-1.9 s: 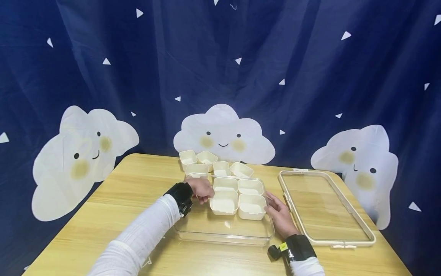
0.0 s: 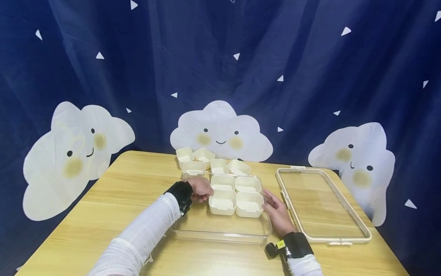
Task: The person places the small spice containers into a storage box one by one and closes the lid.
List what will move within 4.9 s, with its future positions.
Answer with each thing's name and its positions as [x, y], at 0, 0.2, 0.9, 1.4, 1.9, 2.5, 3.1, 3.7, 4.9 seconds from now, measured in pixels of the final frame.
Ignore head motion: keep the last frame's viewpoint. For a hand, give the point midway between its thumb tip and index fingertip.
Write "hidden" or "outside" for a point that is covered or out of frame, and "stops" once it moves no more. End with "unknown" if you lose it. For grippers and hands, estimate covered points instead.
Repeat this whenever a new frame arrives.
left hand: [208, 198] [209, 197] [205, 184] [194, 172] [183, 168] [180, 172] [178, 174] [177, 173] [176, 168]

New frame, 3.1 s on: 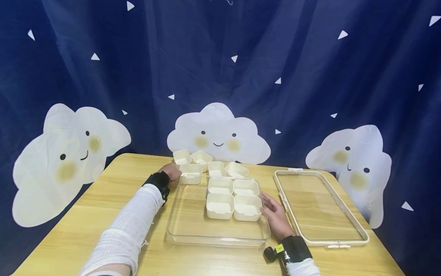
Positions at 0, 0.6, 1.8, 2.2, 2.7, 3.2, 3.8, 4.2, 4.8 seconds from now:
small cream spice container: [190, 174] [190, 172] [190, 169] [189, 166] [189, 163] [192, 163] [192, 167] [193, 171] [193, 177]
left hand: [175, 177] [174, 176] [173, 171] [173, 169] [174, 166] [176, 165] [178, 169] [178, 172] [179, 178]

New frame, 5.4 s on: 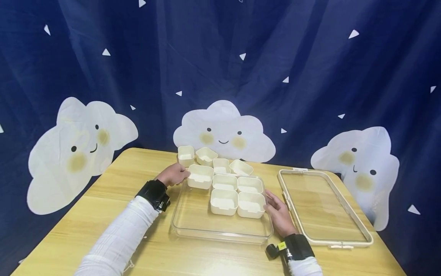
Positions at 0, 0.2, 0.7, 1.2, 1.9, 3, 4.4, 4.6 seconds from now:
left hand: [184, 177] [184, 178] [184, 180] [183, 180] [185, 181] [185, 182] [179, 160] [179, 161]

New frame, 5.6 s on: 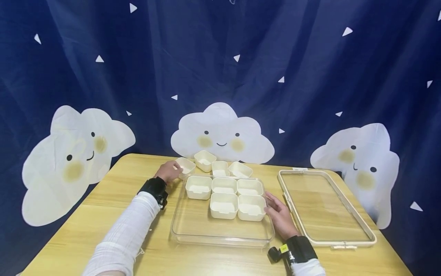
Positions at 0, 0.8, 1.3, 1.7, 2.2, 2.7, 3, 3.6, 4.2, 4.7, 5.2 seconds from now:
small cream spice container: [184, 168] [180, 172] [180, 172] [179, 172] [180, 170] [180, 169] [180, 168] [178, 165] [177, 161] [179, 167] [184, 174]
left hand: [179, 170] [167, 172] [165, 174] [164, 175] [164, 173] [165, 171] [164, 171] [162, 168] [160, 169] [162, 173] [167, 177]

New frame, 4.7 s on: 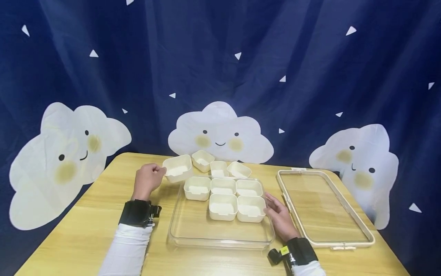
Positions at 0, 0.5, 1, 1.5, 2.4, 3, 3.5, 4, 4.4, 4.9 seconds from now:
small cream spice container: [178, 168] [184, 175] [191, 181] [195, 186] [195, 191] [194, 193] [195, 197] stops
left hand: [160, 173] [165, 179] [173, 182] [174, 185] [175, 189] [175, 192] [175, 194] [176, 196] stops

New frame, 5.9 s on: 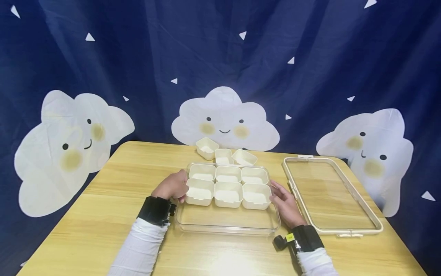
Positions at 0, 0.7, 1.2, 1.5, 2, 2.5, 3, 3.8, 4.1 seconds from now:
left hand: [183, 187] [187, 186] [188, 188] [188, 189] [187, 187] [184, 182] [174, 181] [183, 179] [183, 178]

